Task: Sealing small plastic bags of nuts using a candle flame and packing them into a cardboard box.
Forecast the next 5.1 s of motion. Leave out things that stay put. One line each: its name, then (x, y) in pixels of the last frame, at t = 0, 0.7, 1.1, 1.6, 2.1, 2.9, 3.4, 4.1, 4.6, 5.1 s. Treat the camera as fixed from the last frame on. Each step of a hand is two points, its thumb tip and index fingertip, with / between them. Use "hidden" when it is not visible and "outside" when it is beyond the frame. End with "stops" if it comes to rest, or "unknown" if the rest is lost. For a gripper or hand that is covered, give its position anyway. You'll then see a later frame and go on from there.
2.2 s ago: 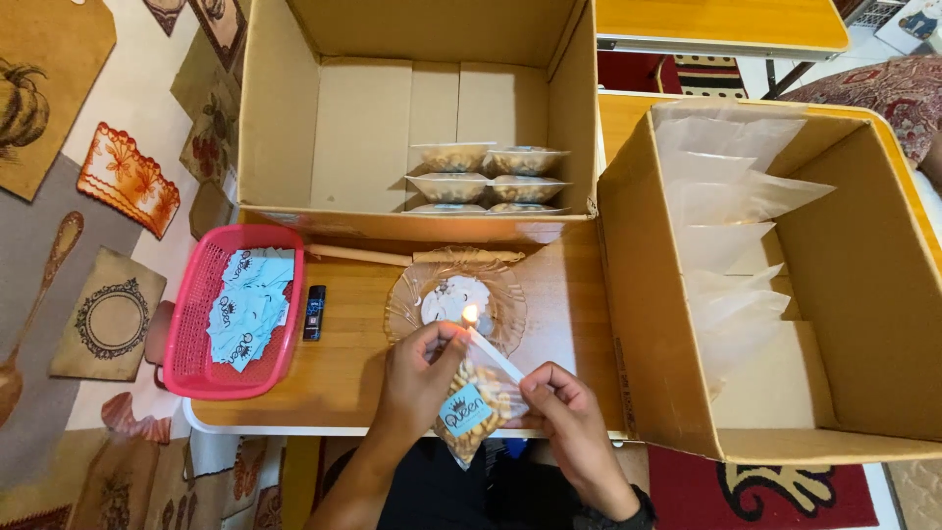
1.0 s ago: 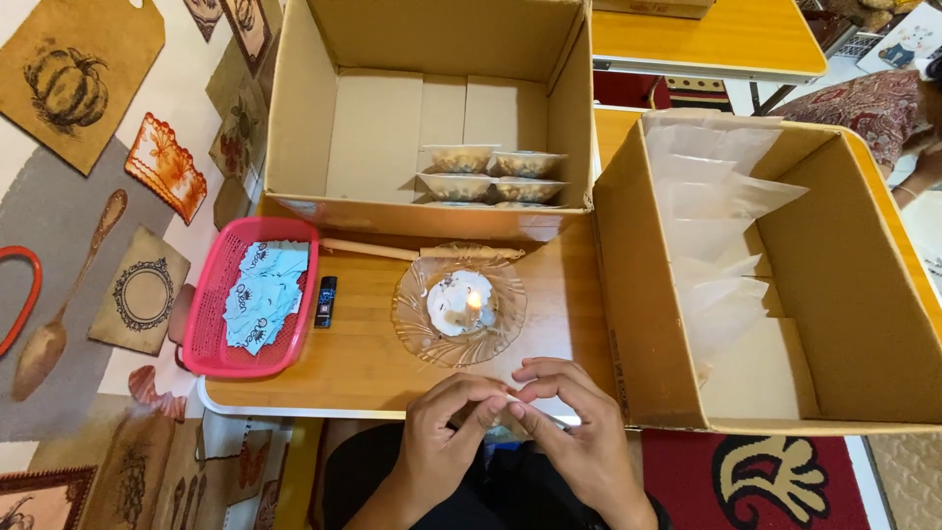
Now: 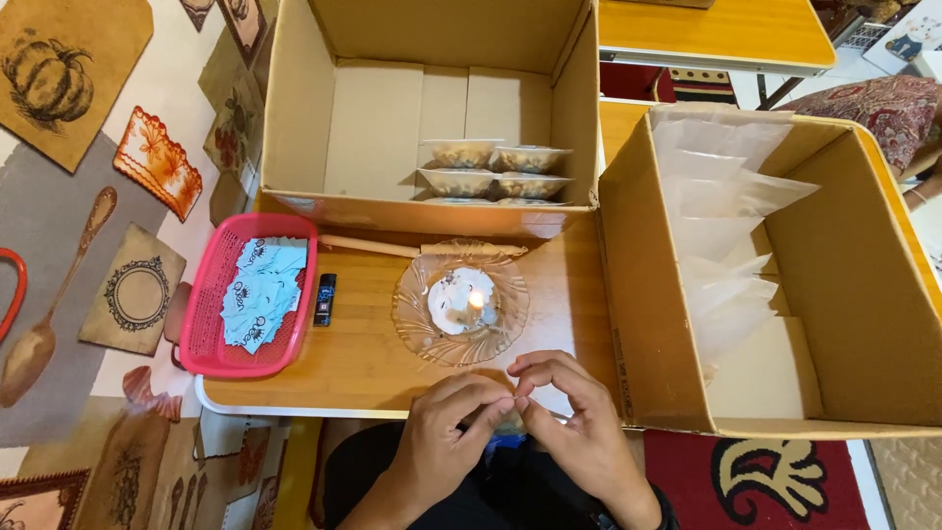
clear bag of nuts with blue label: (509, 418) (511, 415) (509, 398) (507, 400) (537, 430) (532, 399) (523, 400) (523, 380) (515, 379) (508, 367)
left hand: (511, 404)/(513, 401) (513, 400)/(516, 384) (492, 388)/(495, 385) (472, 386)/(481, 386) (544, 412)/(549, 369) (506, 401)/(511, 356) (482, 406)/(488, 365) (455, 370)/(467, 359) (480, 362)/(494, 367) (467, 347)/(480, 362)
right hand: (519, 398)/(516, 403) (512, 403)/(510, 393) (529, 392)/(525, 388) (551, 404)/(547, 398) (546, 414)/(549, 407) (565, 390)/(567, 394) (565, 382)/(564, 384) (558, 353)/(553, 353) (538, 322)/(528, 312) (514, 309)/(509, 322)

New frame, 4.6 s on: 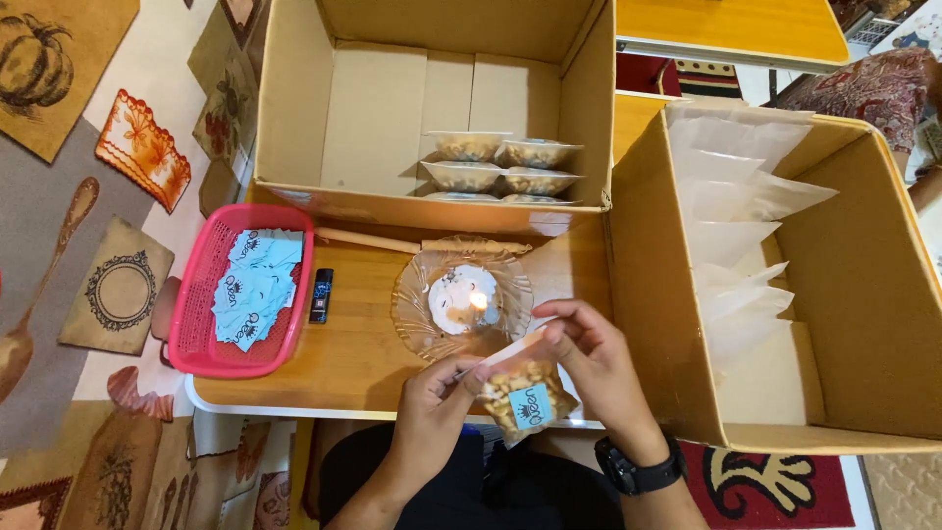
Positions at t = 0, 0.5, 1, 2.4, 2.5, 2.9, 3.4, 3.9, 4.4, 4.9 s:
clear bag of nuts with blue label: (523, 387) (515, 373) (509, 349) (500, 353) (500, 353) (496, 357) (493, 363) (490, 376) (495, 396) (510, 441)
left hand: (487, 370)/(500, 373) (472, 352)/(484, 366) (468, 344)/(461, 364) (449, 352)/(448, 371) (450, 354)/(448, 373) (449, 359)/(445, 381) (442, 368)/(442, 389) (439, 379)/(436, 397) (477, 387)/(490, 373) (504, 430)/(519, 417)
right hand: (548, 329)/(536, 317) (522, 313)/(516, 326) (507, 287)/(501, 300) (499, 289)/(497, 307) (499, 290)/(494, 306) (497, 294)/(493, 311) (494, 303)/(491, 319) (484, 311)/(487, 327) (517, 367)/(514, 370) (529, 426)/(518, 412)

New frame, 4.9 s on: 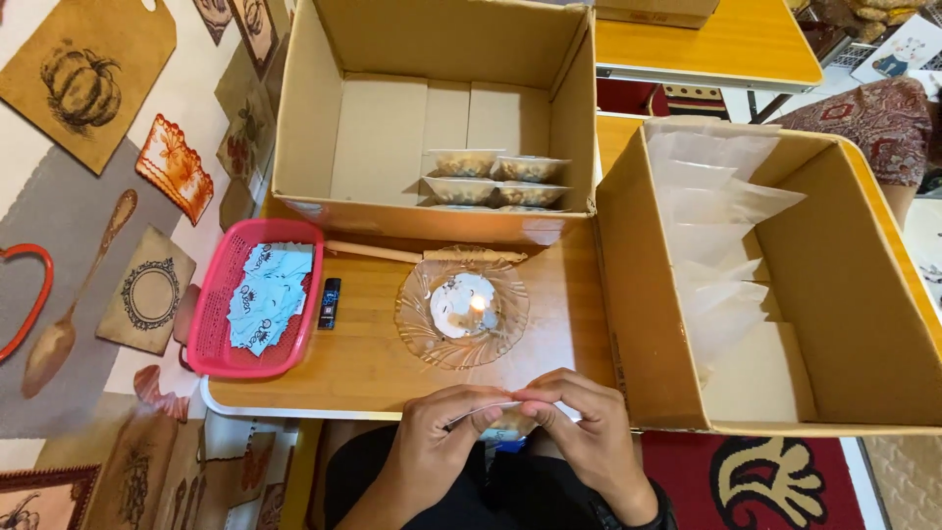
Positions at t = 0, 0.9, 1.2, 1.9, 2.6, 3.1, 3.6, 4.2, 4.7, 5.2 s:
clear bag of nuts with blue label: (506, 421) (515, 421) (518, 420) (511, 406) (475, 403) (449, 363) (449, 349) (455, 346) (461, 350) (468, 356)
left hand: (500, 409)/(514, 400) (516, 416)/(531, 408) (509, 409)/(528, 400) (487, 390)/(504, 382) (451, 357)/(467, 352) (429, 319)/(436, 318) (436, 296)/(439, 303) (441, 292)/(443, 299) (449, 294)/(450, 301) (455, 300)/(456, 306)
right hand: (524, 407)/(513, 395) (523, 413)/(518, 395) (531, 412)/(524, 402) (552, 401)/(549, 406) (506, 373)/(496, 381) (483, 328)/(480, 351) (489, 319)/(487, 334) (497, 315)/(493, 331) (505, 322)/(500, 336) (513, 327)/(507, 342)

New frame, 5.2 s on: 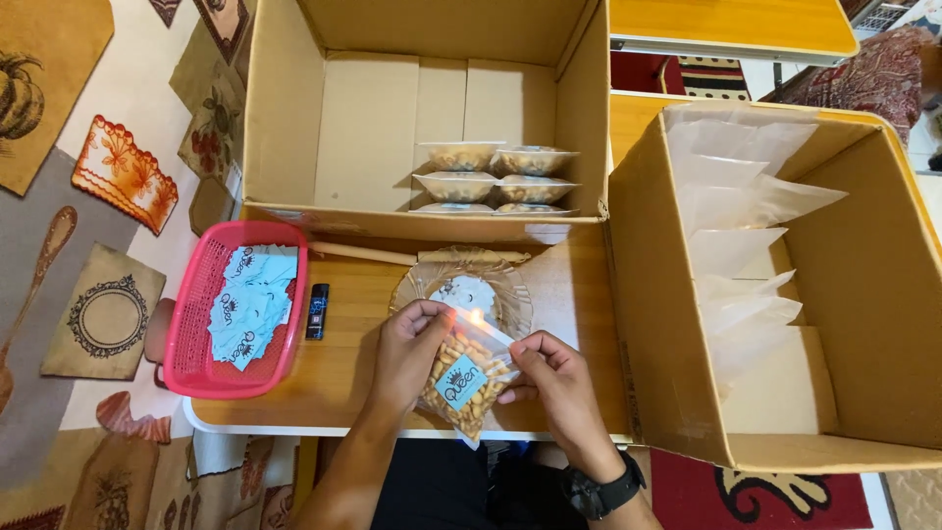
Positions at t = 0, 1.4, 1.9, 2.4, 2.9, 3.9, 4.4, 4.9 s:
clear bag of nuts with blue label: (467, 377) (488, 425) (514, 449) (517, 479) (519, 471) (525, 473) (519, 462) (514, 474)
left hand: (451, 314)/(453, 320) (469, 375)/(470, 375) (500, 429)/(505, 425) (516, 454)/(518, 453) (494, 448)/(495, 440) (522, 447)/(527, 434) (478, 427)/(520, 412) (514, 449)/(500, 381)
right hand: (515, 347)/(510, 362) (536, 411)/(530, 425) (529, 441)/(522, 427) (526, 461)/(527, 455) (544, 449)/(538, 439) (543, 451)/(537, 445) (541, 450)/(534, 444) (535, 456)/(525, 449)

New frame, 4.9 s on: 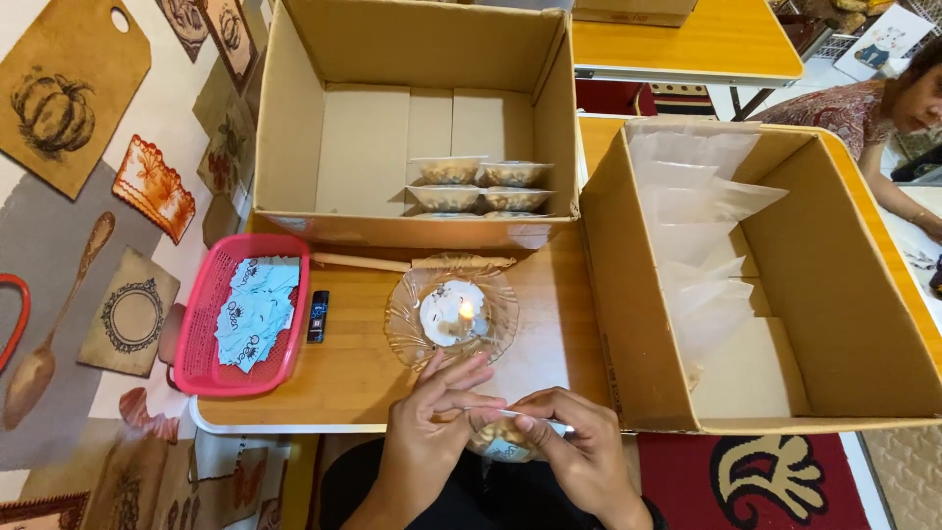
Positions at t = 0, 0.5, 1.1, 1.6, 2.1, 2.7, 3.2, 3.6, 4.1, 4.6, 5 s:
clear bag of nuts with blue label: (502, 434) (501, 434) (511, 421) (509, 420) (517, 406) (506, 412) (513, 398) (507, 368) (495, 363) stops
left hand: (500, 409)/(487, 353) (482, 402)/(466, 348) (506, 413)/(500, 369) (489, 402)/(483, 404) (421, 364)/(447, 377) (476, 389)/(477, 357) (476, 382)/(467, 340) (442, 366)/(461, 352) (429, 348)/(447, 381) (449, 340)/(461, 354) (450, 341)/(453, 359)
right hand: (520, 418)/(512, 416) (522, 415)/(516, 419) (522, 404)/(517, 406) (529, 396)/(520, 401) (541, 381)/(534, 384) (542, 358)/(517, 367) (527, 340)/(525, 362) (522, 310)/(520, 334) (505, 304)/(503, 330) (496, 295)/(496, 316) (496, 295)/(496, 314)

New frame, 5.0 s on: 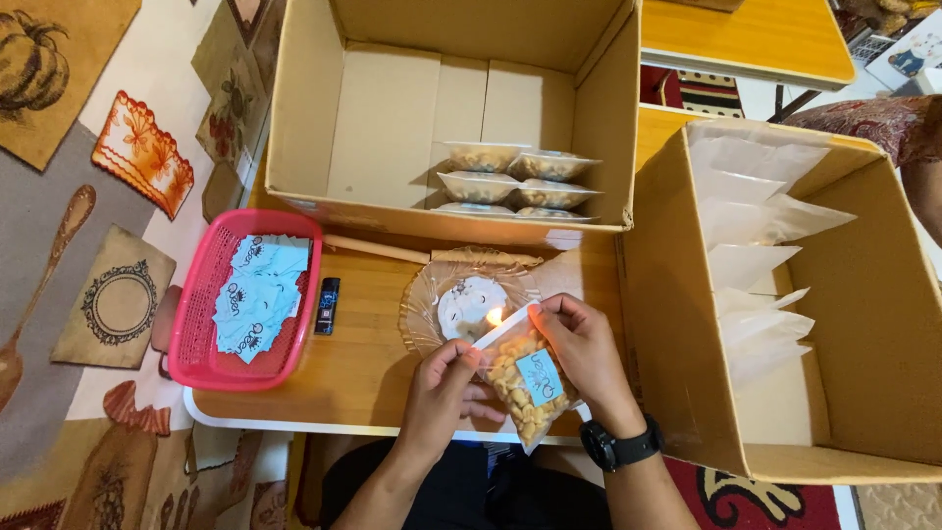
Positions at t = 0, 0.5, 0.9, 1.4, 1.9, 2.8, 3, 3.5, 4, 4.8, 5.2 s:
clear bag of nuts with blue label: (527, 374) (528, 366) (527, 366) (521, 373) (514, 380) (501, 394) (501, 403) (516, 434) (542, 458) (545, 480) (550, 485)
left hand: (480, 355)/(481, 374) (479, 345)/(478, 364) (478, 346)/(475, 368) (470, 351)/(464, 372) (462, 360)/(461, 383) (444, 376)/(447, 401) (446, 389)/(447, 413) (472, 427)/(480, 431) (530, 455)/(549, 438) (526, 467)/(545, 454) (538, 476)/(549, 461)
right hand: (533, 307)/(532, 328) (536, 298)/(536, 319) (533, 299)/(531, 316) (525, 302)/(526, 324) (520, 309)/(521, 327) (503, 322)/(504, 332) (504, 331)/(505, 347) (539, 385)/(537, 396) (589, 438)/(562, 434) (574, 486)/(580, 470) (556, 507)/(561, 448)

